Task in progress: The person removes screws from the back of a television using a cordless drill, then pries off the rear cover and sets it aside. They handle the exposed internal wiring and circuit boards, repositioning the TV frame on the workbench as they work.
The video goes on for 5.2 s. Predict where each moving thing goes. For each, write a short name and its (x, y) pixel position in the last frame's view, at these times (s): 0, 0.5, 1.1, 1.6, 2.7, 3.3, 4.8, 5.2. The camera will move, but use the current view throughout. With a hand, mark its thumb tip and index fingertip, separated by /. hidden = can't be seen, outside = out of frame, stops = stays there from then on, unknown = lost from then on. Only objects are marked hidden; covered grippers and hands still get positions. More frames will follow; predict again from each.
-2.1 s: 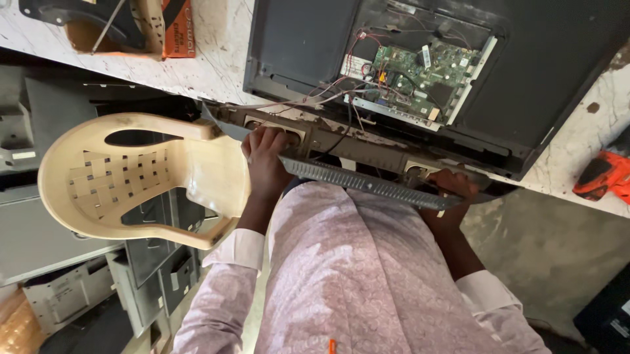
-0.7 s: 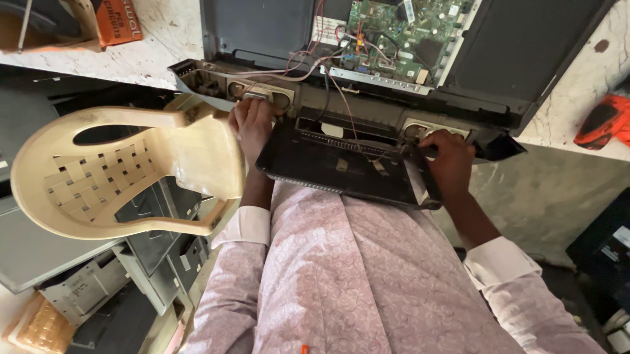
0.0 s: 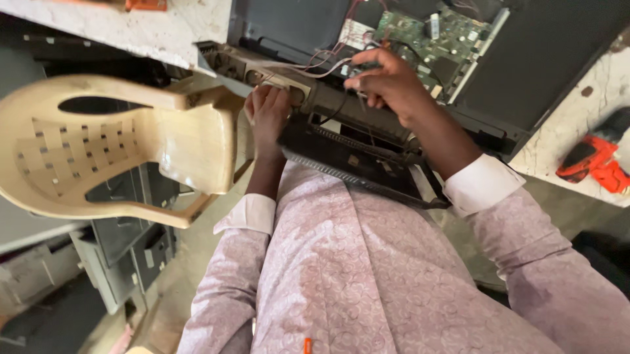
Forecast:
black plastic TV rear cover: (356, 148) (358, 145) (359, 141) (366, 139) (357, 150) stops
right hand: (356, 85)/(357, 64) (361, 73)/(368, 65) (350, 64)/(358, 58) (415, 85)/(426, 72) (380, 136)/(375, 120) (408, 121)/(416, 100) (408, 80)/(409, 66) (408, 83)/(409, 73)

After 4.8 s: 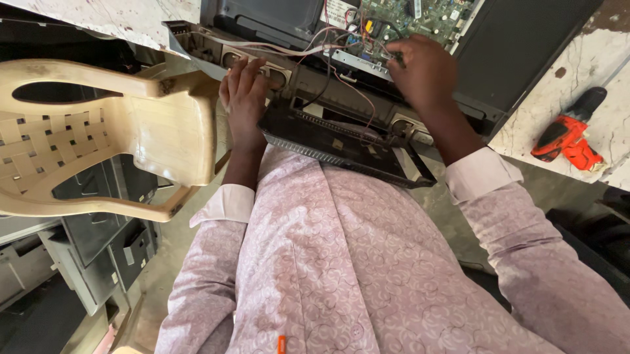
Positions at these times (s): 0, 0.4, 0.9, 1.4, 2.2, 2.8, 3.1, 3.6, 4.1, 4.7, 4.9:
black plastic TV rear cover: (340, 134) (339, 133) (340, 134) (335, 133) (327, 133) (333, 134) (335, 132) (327, 136) (326, 133) stops
pink and white wire bundle: (313, 49) (315, 48) (317, 48) (315, 47) (329, 42) (303, 34) (305, 36) (299, 58) (303, 64) stops
right hand: (389, 65)/(390, 50) (389, 67)/(390, 57) (387, 62)/(392, 57) (393, 57)/(395, 58) (406, 41)/(404, 45) (366, 16)/(372, 12) (390, 21)/(396, 13) (375, 81)/(379, 75) (366, 95)/(370, 90) stops

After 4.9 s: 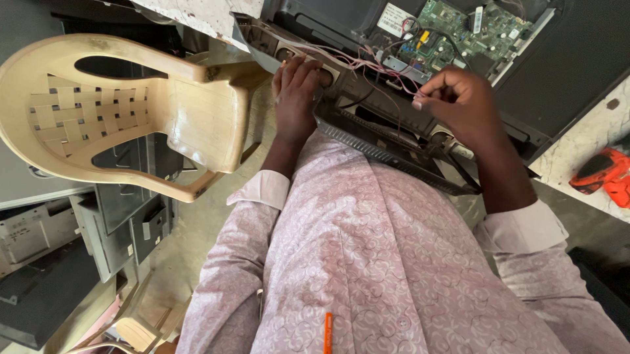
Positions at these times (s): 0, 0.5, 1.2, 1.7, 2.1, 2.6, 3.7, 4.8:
black plastic TV rear cover: (384, 132) (390, 132) (400, 138) stops
pink and white wire bundle: (369, 64) (367, 78) (384, 33) (386, 36) (383, 54) (377, 57) (381, 74) hidden
left hand: (317, 90)/(322, 72) (316, 92)/(322, 75) (356, 79)/(359, 27) (367, 55)/(360, 54) (364, 60)/(354, 67) (355, 68)/(355, 72) (359, 82)/(359, 86) (378, 21)/(371, 18)
right hand: (416, 102)/(423, 99) (410, 119)/(415, 114) (429, 40)/(433, 35) (432, 18)/(437, 7) (424, 67)/(431, 55) (419, 65)/(428, 62) (436, 66)/(437, 66) (441, 60)/(446, 58)

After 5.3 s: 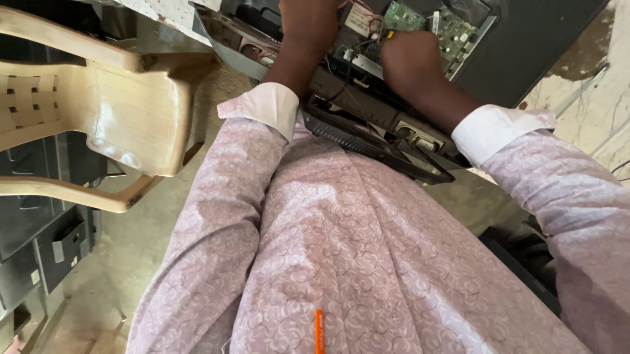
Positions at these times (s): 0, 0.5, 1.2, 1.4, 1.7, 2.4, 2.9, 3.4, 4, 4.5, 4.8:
black plastic TV rear cover: (366, 126) (366, 126) (366, 126) (366, 126) (366, 126) (366, 126) (366, 126) (364, 129) (330, 164) (248, 182) (221, 187)
pink and white wire bundle: hidden (347, 4) outside outside outside outside (264, 48) (270, 101) (257, 106) (212, 135) (189, 149)
black power cord: (348, 79) (348, 79) (348, 79) (348, 79) (348, 79) (348, 79) (348, 79) (348, 79) (348, 79) (348, 79) (298, 124)
right hand: (392, 62)/(395, 60) (391, 65)/(394, 64) (389, 62)/(391, 56) (384, 61)/(385, 55) (383, 59)/(384, 53) (388, 44)/(393, 43) (409, 127)/(406, 106) (420, 186)/(408, 163) (350, 214)/(361, 193) (320, 154)/(337, 136) (264, 126)/(275, 116)

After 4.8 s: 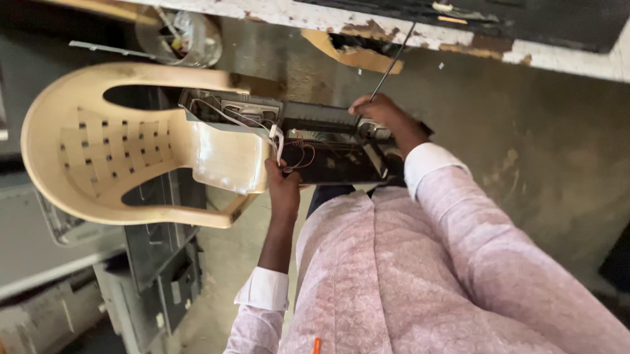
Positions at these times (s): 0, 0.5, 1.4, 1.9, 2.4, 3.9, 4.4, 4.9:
black plastic TV rear cover: (325, 152) (326, 169) (276, 199) (244, 183) (215, 163) outside outside outside
pink and white wire bundle: (282, 146) (293, 157) (251, 179) (225, 154) (176, 166) outside outside outside
black power cord: (389, 69) (517, 64) (397, 36) (431, 169) outside hidden (561, 78) (503, 117)
left hand: (296, 175)/(286, 164) (302, 176)/(293, 172) (236, 184)/(235, 176) (215, 157)/(212, 152) (173, 166)/(162, 160) outside outside outside
right hand: (345, 110)/(352, 103) (598, 8)/outside outside (489, 182)/(477, 181) outside (465, 42)/(467, 33) (441, 88)/(450, 83) (414, 108)/(447, 98)

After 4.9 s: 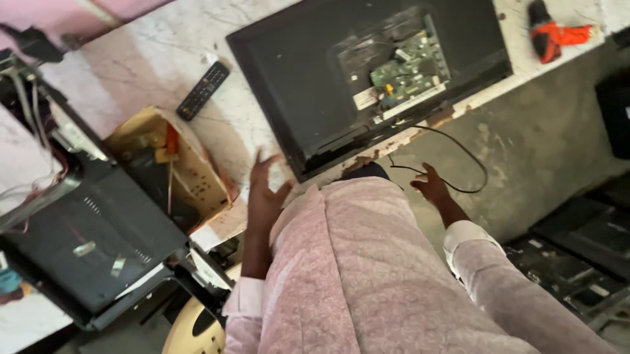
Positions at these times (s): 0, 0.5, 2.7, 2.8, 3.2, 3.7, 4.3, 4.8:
black power cord: (484, 172) (484, 179) (388, 146) stops
orange cardboard box of tools: (172, 172) (137, 173) hidden hidden hidden hidden hidden hidden
left hand: (283, 182)/(268, 161) (218, 154)/(180, 139) (239, 201)/(218, 208) (238, 198)/(215, 205) (337, 132)/(322, 127) (335, 120)/(334, 120) stops

